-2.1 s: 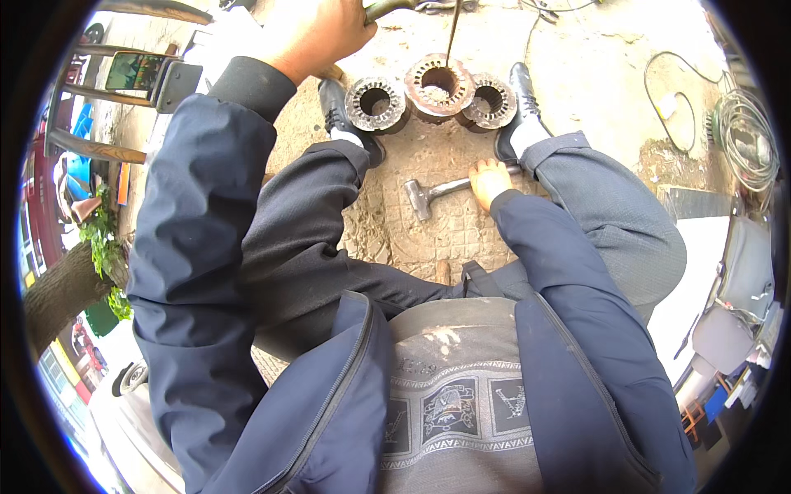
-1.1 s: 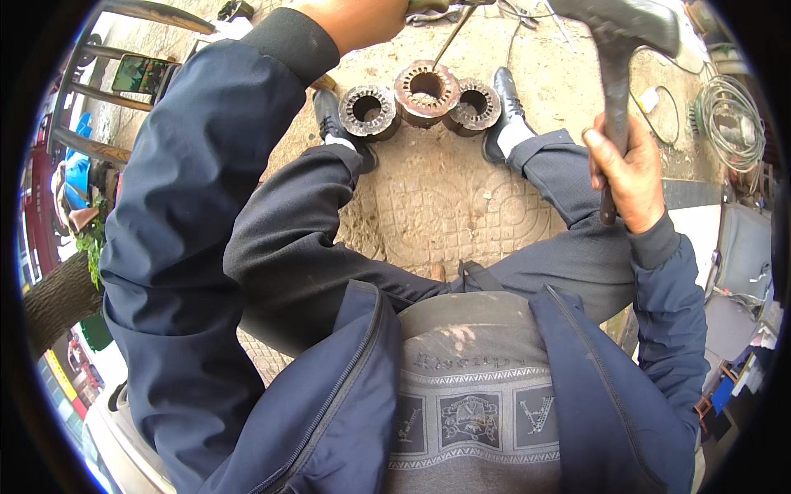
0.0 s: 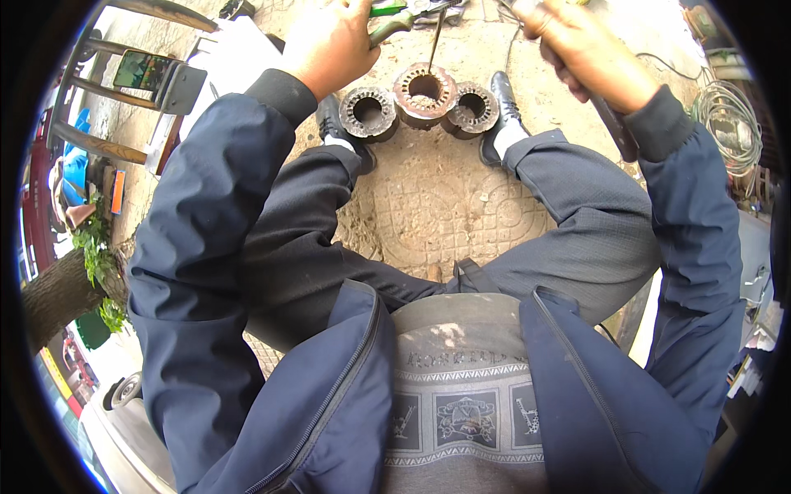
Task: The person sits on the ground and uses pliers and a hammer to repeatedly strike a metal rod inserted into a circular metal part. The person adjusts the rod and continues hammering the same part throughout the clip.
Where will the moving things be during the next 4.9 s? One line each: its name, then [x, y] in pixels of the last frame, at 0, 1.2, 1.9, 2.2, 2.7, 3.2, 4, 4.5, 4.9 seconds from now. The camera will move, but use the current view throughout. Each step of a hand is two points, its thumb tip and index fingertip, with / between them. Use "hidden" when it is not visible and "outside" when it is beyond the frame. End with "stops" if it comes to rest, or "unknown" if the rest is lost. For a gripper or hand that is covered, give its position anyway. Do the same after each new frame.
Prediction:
steel hammer: [556, 43] [453, 93] [551, 131] [551, 125] [554, 123] [554, 123] [558, 77] [584, 83] [583, 81]
green-handled pliers: [393, 20] [394, 36] [376, 19] [364, 14] [370, 15] [372, 14] [429, 66] [370, 8] [377, 10]
thin metal rod: [436, 40] hidden [440, 39] [432, 36] [433, 39] [432, 37] [463, 95] [434, 38] [436, 42]
left hand: [372, 29]/[359, 15] [400, 32]/outside [352, 41]/[344, 8] [340, 37]/[334, 2] [347, 37]/[340, 9] [346, 36]/[338, 8] [400, 75]/[397, 49] [360, 78]/[367, 14] [369, 83]/[390, 7]
right hand: [512, 3]/[522, 30] [445, 105]/[465, 116] [544, 137]/[537, 150] [544, 132]/[536, 143] [547, 129]/[537, 139] [546, 128]/[539, 139] [559, 82]/[563, 107] [585, 82]/[572, 105] [583, 77]/[569, 98]

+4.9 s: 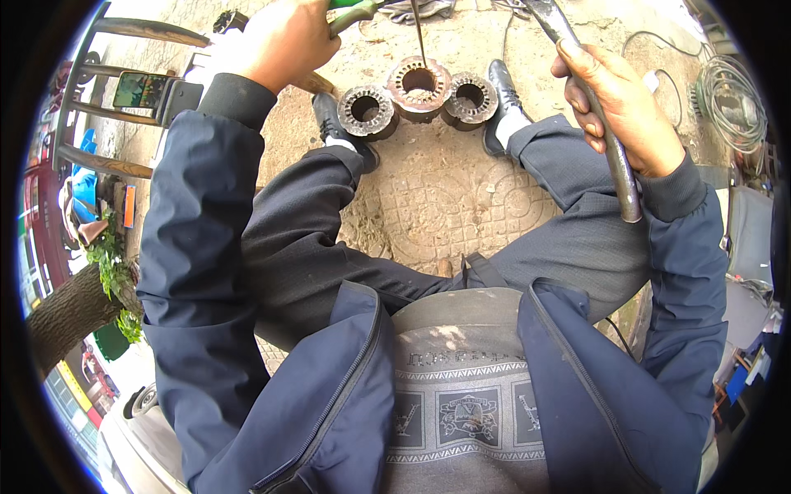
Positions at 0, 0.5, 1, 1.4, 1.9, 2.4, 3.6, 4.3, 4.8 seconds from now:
steel hammer: [571, 56] [552, 37] [631, 12] [590, 11] [522, 36] [482, 155] [499, 147] [557, 32] [542, 23]
green-handled pliers: [356, 9] [390, 5] outside outside [384, 9] outside [366, 11] [390, 12] [389, 14]
thin metal rod: [419, 33] [431, 33] [424, 26] [424, 30] [425, 37] [437, 8] [425, 33] stops
left hand: [356, 81]/[370, 4] [319, 79]/[382, 4] [339, 3]/outside [359, 7]/outside [340, 75]/[392, 12] [320, 70]/outside [341, 81]/[366, 17] [385, 23]/outside [365, 29]/[359, 2]
right hand: [569, 51]/[559, 76] [534, 28]/[552, 57] outside outside [511, 37]/[530, 64] [479, 171]/[487, 186] [486, 158]/[500, 174] [532, 21]/[551, 48] [531, 23]/[550, 49]

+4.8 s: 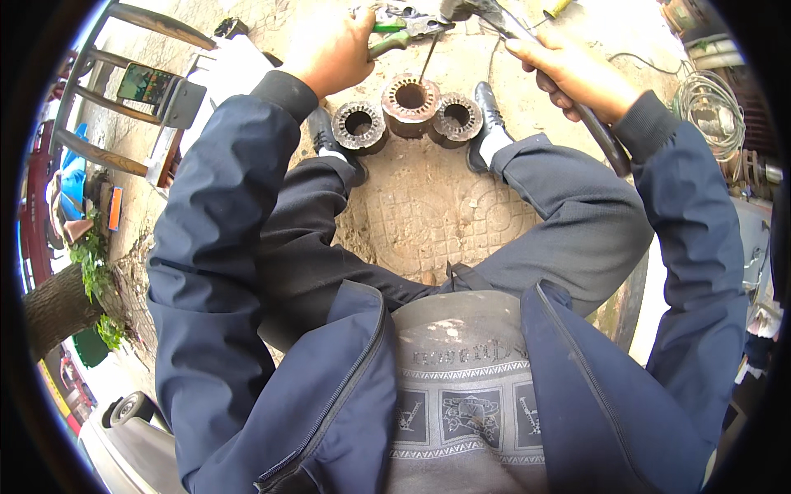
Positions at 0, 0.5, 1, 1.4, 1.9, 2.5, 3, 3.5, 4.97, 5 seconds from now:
steel hammer: [529, 49] [513, 49] [469, 168] [460, 184] [464, 179] [483, 148] [518, 49] [546, 64] [509, 89] [509, 99]
green-handled pliers: [393, 35] [395, 32] [377, 21] [376, 27] [381, 30] [382, 30] [396, 29] [387, 31] [395, 48] [396, 47]
thin metal rod: [429, 57] [428, 57] [434, 37] [426, 51] [429, 56] [429, 54] [433, 53] [429, 56] [430, 69] [430, 69]
left hand: [370, 47]/[368, 22] [373, 42]/[366, 20] [370, 49]/[364, 4] [351, 80]/[362, 33] [366, 63]/[357, 29] [385, 46]/[360, 30] [390, 21]/outside [377, 40]/[360, 25] [393, 51]/[369, 16] [394, 50]/[370, 17]
right hand: [520, 50]/[535, 73] [493, 54]/[517, 73] [460, 179]/[473, 194] [453, 196]/[463, 207] [457, 190]/[469, 208] [477, 161]/[486, 179] [494, 45]/[510, 67] [532, 54]/[533, 79] [506, 103]/[515, 123] [505, 111]/[511, 132]

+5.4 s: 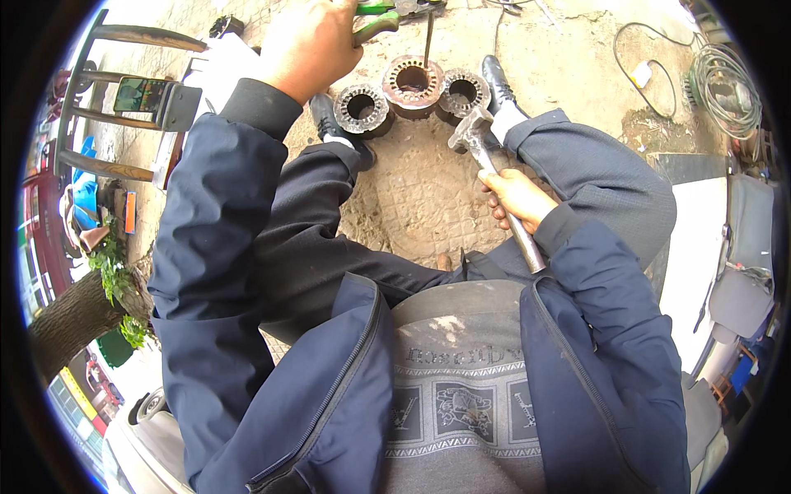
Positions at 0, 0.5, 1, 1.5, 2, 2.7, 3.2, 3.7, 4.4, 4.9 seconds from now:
steel hammer: [486, 165] [464, 178] [468, 175] [485, 153] [576, 37] [517, 30] [570, 46] [494, 164] stops
green-handled pliers: [381, 17] [359, 16] [359, 20] [369, 15] [390, 16] [369, 28] [392, 20] outside [388, 18] [389, 18]
thin metal rod: [429, 38] [431, 31] [423, 35] [427, 35] [434, 39] [421, 42] [429, 42] [430, 15] [435, 39] [436, 39]
left hand: [372, 31]/[344, 21] [336, 39]/[329, 9] [336, 41]/[329, 11] [346, 32]/[338, 10] [393, 23]/[346, 15] [348, 43]/[342, 14] [386, 36]/[356, 15] [358, 17]/outside [366, 38]/[355, 15] [386, 27]/[358, 16]
right hand: [481, 174]/[486, 192] [461, 195]/[478, 209] [462, 190]/[479, 201] [476, 168]/[491, 182] [532, 18]/outside [509, 32]/[528, 56] outside/[529, 22] [488, 167]/[491, 188] stops

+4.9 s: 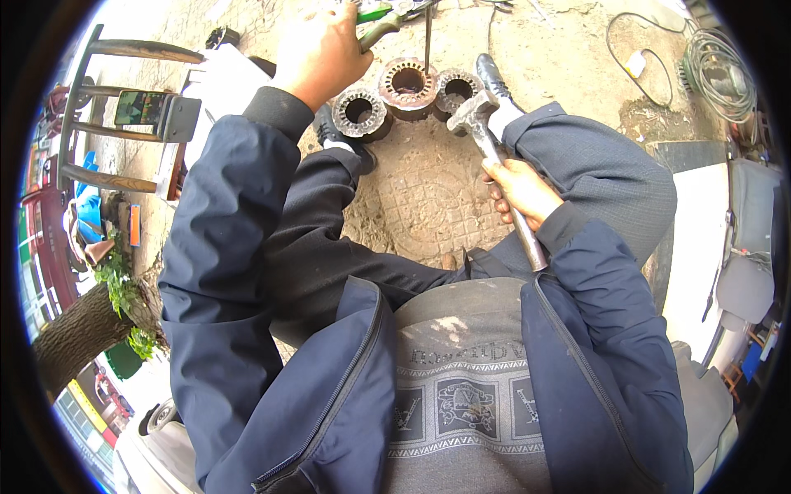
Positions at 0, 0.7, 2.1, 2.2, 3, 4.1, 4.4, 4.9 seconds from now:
steel hammer: [492, 156] [506, 29] [496, 159] [495, 145] [491, 117] [502, 123] [484, 82] [472, 79]
green-handled pliers: [381, 22] [387, 37] [351, 40] [351, 41] [386, 105] [360, 82] [356, 96] [376, 77]
thin metal rod: [428, 40] [428, 49] [412, 53] [412, 53] [453, 119] [400, 74] [395, 82] [403, 73]
left hand: [378, 31]/[350, 21] [368, 60]/[352, 38] [339, 69]/[324, 43] [335, 71]/[322, 40] [375, 144]/[365, 126] [350, 114]/[330, 86] [351, 125]/[326, 110] [368, 113]/[346, 91]
right hand: [485, 164]/[489, 182] [477, 23]/[497, 19] [492, 167]/[496, 188] [492, 158]/[490, 170] [487, 165]/[495, 155] [490, 147]/[494, 112] [467, 114]/[465, 89] [407, 78]/[405, 65]

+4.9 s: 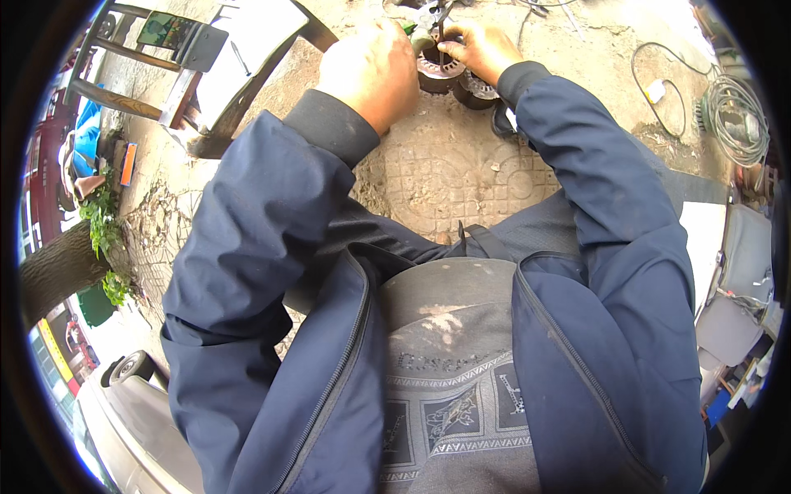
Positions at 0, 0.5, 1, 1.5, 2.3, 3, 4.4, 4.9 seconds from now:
steel hammer: [508, 54] [497, 51] [534, 25] [501, 121] [498, 142] [506, 43] [494, 147] [672, 27]
green-handled pliers: [418, 31] [400, 26] [409, 29] [415, 12] [398, 15] [414, 27] [387, 10] [402, 14]
thin metal rod: [441, 37] [439, 41] [444, 41] [451, 36] [443, 33] [448, 53] [436, 32] [442, 41]
left hand: [402, 63]/[386, 38] [388, 61]/[401, 33] [383, 47]/[395, 12] [388, 26]/outside [381, 38]/outside [381, 41]/[404, 9] [359, 31]/outside [373, 27]/[404, 5]
right hand: [442, 46]/[442, 34] [479, 37]/[488, 16] [523, 29]/[531, 58] [497, 131]/[500, 149] [490, 148]/[489, 165] [506, 56]/[528, 85] [491, 157]/[490, 179] unknown

